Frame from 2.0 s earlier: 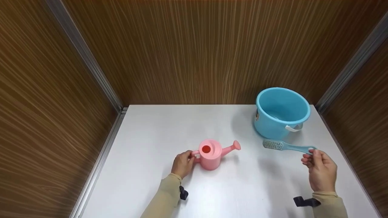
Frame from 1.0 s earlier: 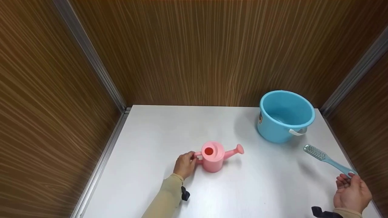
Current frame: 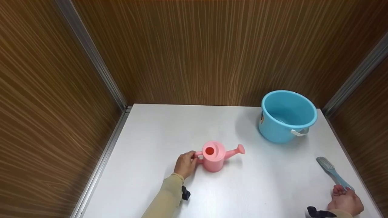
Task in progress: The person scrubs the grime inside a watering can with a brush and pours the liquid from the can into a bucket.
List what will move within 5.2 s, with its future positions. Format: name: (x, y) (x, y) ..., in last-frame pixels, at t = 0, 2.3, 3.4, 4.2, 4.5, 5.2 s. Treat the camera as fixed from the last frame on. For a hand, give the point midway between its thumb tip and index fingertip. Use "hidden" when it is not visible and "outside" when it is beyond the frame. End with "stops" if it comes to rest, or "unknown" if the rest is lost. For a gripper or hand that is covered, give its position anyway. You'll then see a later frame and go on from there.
pink watering can: (213, 157) (213, 157) (213, 157) (213, 157) (209, 155) (198, 153)
left hand: (202, 156) (202, 155) (203, 153) (202, 153) (198, 153) (188, 153)

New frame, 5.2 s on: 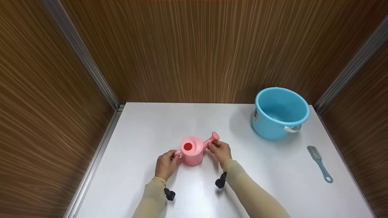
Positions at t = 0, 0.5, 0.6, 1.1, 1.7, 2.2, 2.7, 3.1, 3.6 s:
right hand: (212, 141) (212, 140) (214, 140) (239, 132) (291, 115) (298, 118) (297, 119) (296, 121) (296, 123)

